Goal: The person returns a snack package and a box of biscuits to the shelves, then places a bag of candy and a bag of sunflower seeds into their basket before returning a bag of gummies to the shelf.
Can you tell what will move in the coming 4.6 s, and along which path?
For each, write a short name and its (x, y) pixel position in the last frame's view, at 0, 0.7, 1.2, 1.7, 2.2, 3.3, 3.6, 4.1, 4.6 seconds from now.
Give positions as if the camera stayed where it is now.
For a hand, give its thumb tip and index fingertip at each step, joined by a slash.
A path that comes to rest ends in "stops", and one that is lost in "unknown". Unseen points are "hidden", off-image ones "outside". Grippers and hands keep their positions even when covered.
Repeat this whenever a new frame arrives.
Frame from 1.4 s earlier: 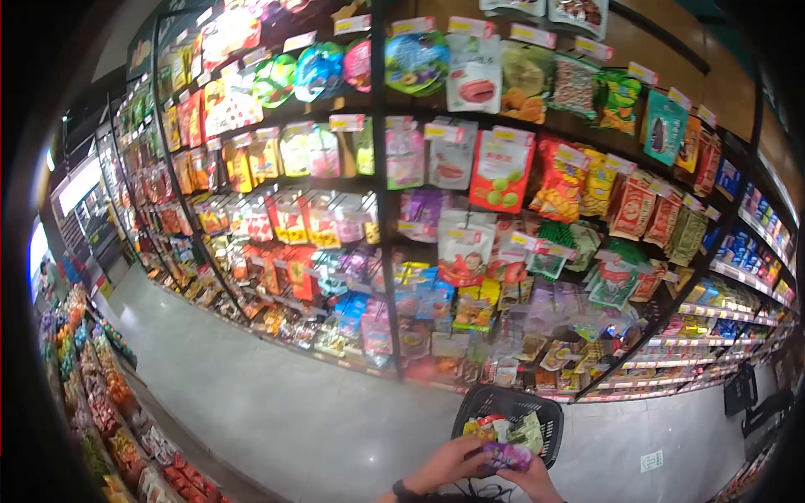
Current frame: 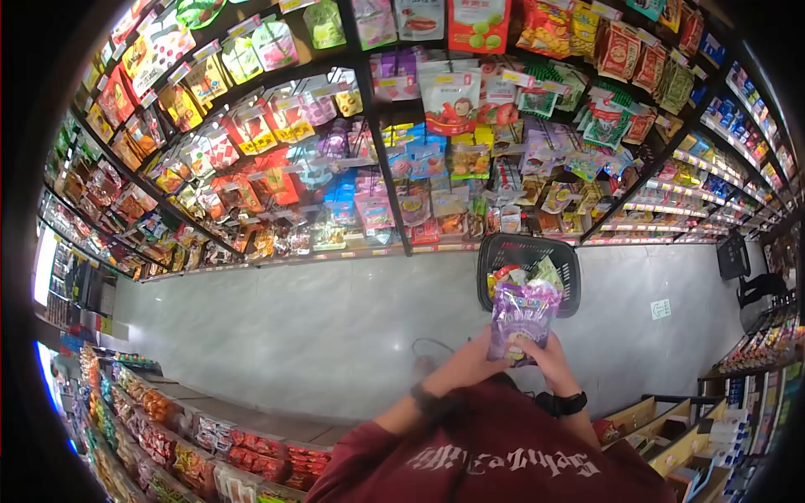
purple bag of gummies: (523, 321) (408, 306) (322, 260) (305, 190) (321, 184) (321, 168) (324, 170) (324, 172) (328, 176)
left hand: (507, 361)/(498, 327) (397, 345)/(390, 315) (326, 292)/(316, 277) (294, 204)/(284, 193) (310, 185)/(307, 186) (307, 174)/(309, 172) (308, 173)/(310, 167) (310, 173)/(311, 165) (314, 175)/(313, 171)
right hand: (516, 344)/(515, 330) (407, 326)/(409, 316) (328, 253)/(327, 249) (310, 187)/(312, 188) (328, 185)/(334, 185) (326, 169)/(333, 167) (333, 172)/(338, 174) (335, 171)/(340, 168) (344, 171)/(350, 178)

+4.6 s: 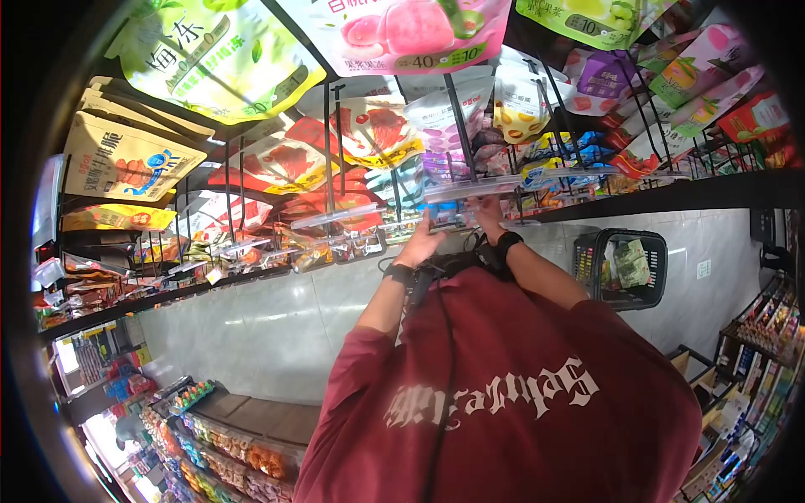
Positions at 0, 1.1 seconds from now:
left hand: (446, 231)/(425, 208) (433, 279)/(430, 270)
right hand: (470, 195)/(472, 198) (472, 239)/(462, 251)

